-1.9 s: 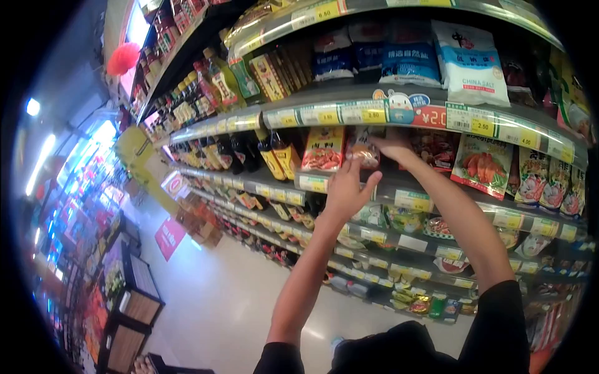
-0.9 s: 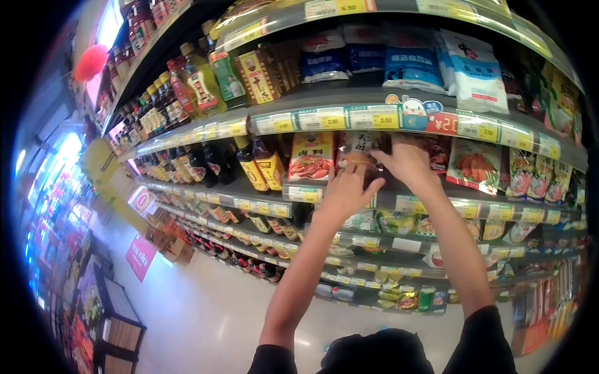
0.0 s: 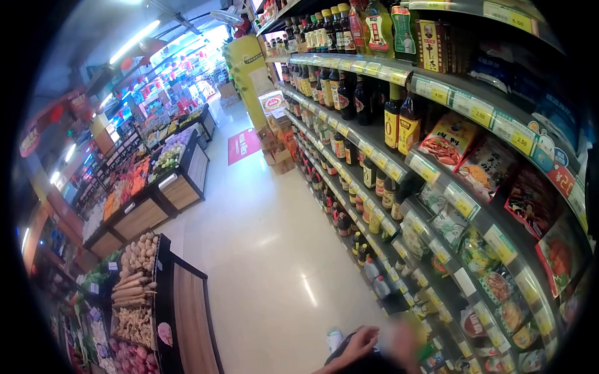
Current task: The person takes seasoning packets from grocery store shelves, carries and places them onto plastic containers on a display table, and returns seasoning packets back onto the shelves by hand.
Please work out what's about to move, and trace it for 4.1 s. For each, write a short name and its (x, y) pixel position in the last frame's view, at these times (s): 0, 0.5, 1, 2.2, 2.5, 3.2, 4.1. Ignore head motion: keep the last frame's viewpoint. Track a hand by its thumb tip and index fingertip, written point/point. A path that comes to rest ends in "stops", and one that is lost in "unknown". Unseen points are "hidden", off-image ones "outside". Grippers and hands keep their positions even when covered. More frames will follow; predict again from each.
left hand: (377, 338)/(377, 331) (383, 345)/(382, 339) (380, 346)/(379, 337) outside outside outside unknown
right hand: (389, 337)/(397, 324) (396, 343)/(405, 333) (397, 342)/(403, 335) outside outside outside unknown

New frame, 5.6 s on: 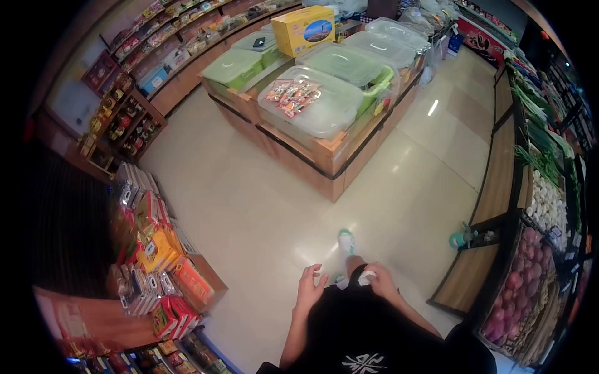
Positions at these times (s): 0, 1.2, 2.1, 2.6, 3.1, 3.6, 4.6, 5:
red-edged clear garlic seasoning packet: (277, 92) (277, 92) (277, 92) (279, 91) (280, 110) (285, 159) (274, 274) (286, 327)
crumpled white tissue: (366, 277) (338, 166) hidden hidden (269, 117) (264, 179) hidden hidden
left hand: (327, 275)/(320, 266) (312, 165)/(308, 159) (265, 100)/(261, 98) (263, 102)/(264, 100) (272, 116)/(278, 119) (273, 158)/(283, 153) (273, 266)/(280, 271) (288, 323)/(294, 326)
right hand: (368, 275)/(365, 270) (333, 164)/(336, 166) (275, 97)/(278, 100) (274, 98)/(276, 101) (267, 113)/(270, 115) (266, 170)/(275, 173) (256, 260)/(269, 269) (275, 320)/(284, 328)

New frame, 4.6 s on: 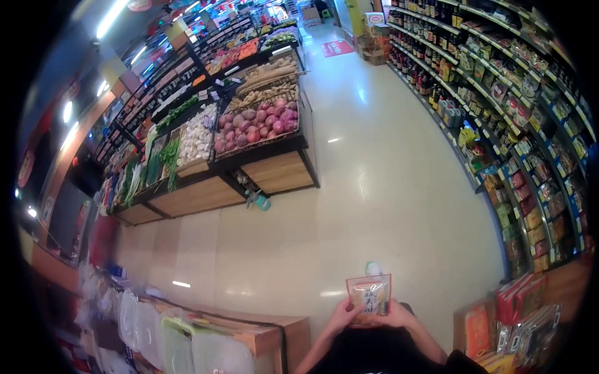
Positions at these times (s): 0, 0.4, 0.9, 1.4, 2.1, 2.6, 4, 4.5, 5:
red-edged clear garlic seasoning packet: (370, 298) (395, 248) (397, 212) (409, 191) (426, 124) (433, 112) (408, 69) (411, 63) (423, 54)
left hand: (364, 304)/(364, 297) (389, 250)/(389, 245) (393, 212)/(392, 208) (407, 189)/(407, 183) (421, 117)/(421, 118) (429, 106)/(431, 108) (404, 71)/(403, 71) (406, 61)/(405, 61) (417, 49)/(417, 49)
right hand: (370, 318)/(368, 304) (397, 259)/(398, 248) (400, 214)/(401, 207) (415, 187)/(416, 184) (430, 117)/(432, 116) (439, 101)/(439, 101) (409, 68)/(409, 69) (410, 62)/(410, 63) (419, 50)/(420, 51)

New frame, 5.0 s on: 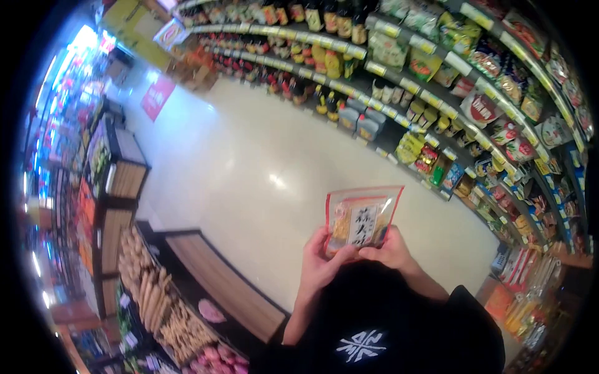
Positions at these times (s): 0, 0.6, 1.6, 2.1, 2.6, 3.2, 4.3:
red-edged clear garlic seasoning packet: (361, 221) (368, 170) outside outside outside outside outside
left hand: (352, 248)/(343, 228) (360, 174)/(360, 161) outside outside outside outside (425, 102)/(423, 100)
right hand: (362, 251)/(357, 234) (370, 178)/(370, 161) outside outside outside outside (430, 88)/(427, 82)

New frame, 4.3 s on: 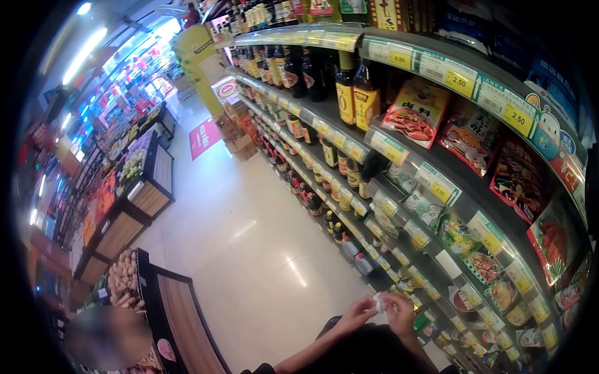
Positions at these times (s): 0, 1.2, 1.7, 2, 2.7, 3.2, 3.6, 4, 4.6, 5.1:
crumpled white tissue: (379, 303) outside outside outside outside outside hidden hidden hidden hidden
left hand: (377, 309)/(379, 303) outside outside outside outside outside unknown
right hand: (384, 302)/(384, 296) outside outside outside outside outside unknown

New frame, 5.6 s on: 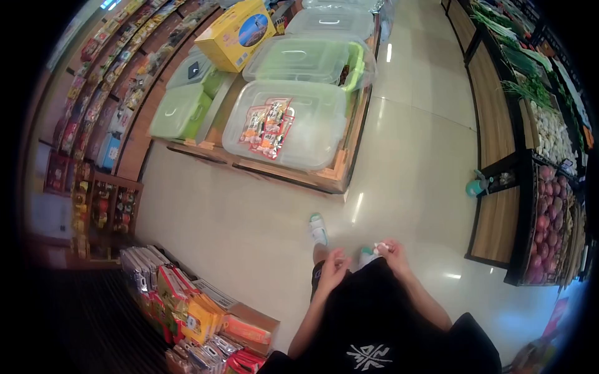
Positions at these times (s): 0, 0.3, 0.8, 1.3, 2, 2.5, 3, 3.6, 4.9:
red-edged clear garlic seasoning packet: (254, 124) (254, 124) (256, 125) (257, 128) (317, 191) (395, 260) (418, 322) (430, 354) outside
crumpled white tissue: (380, 248) (348, 223) (274, 159) (287, 178) (310, 211) hidden hidden hidden hidden
left hand: (349, 260)/(341, 250) (313, 222)/(308, 215) (249, 134)/(240, 130) (251, 136)/(241, 137) (304, 197)/(308, 188) (387, 247)/(392, 246) (420, 317)/(430, 313) (436, 352)/(440, 349) outside
right hand: (379, 246)/(379, 242) (347, 221)/(351, 207) (271, 161)/(271, 149) (253, 143)/(261, 139) (317, 204)/(323, 198) (390, 272)/(395, 267) (417, 332)/(427, 327) (434, 365)/(439, 368) outside

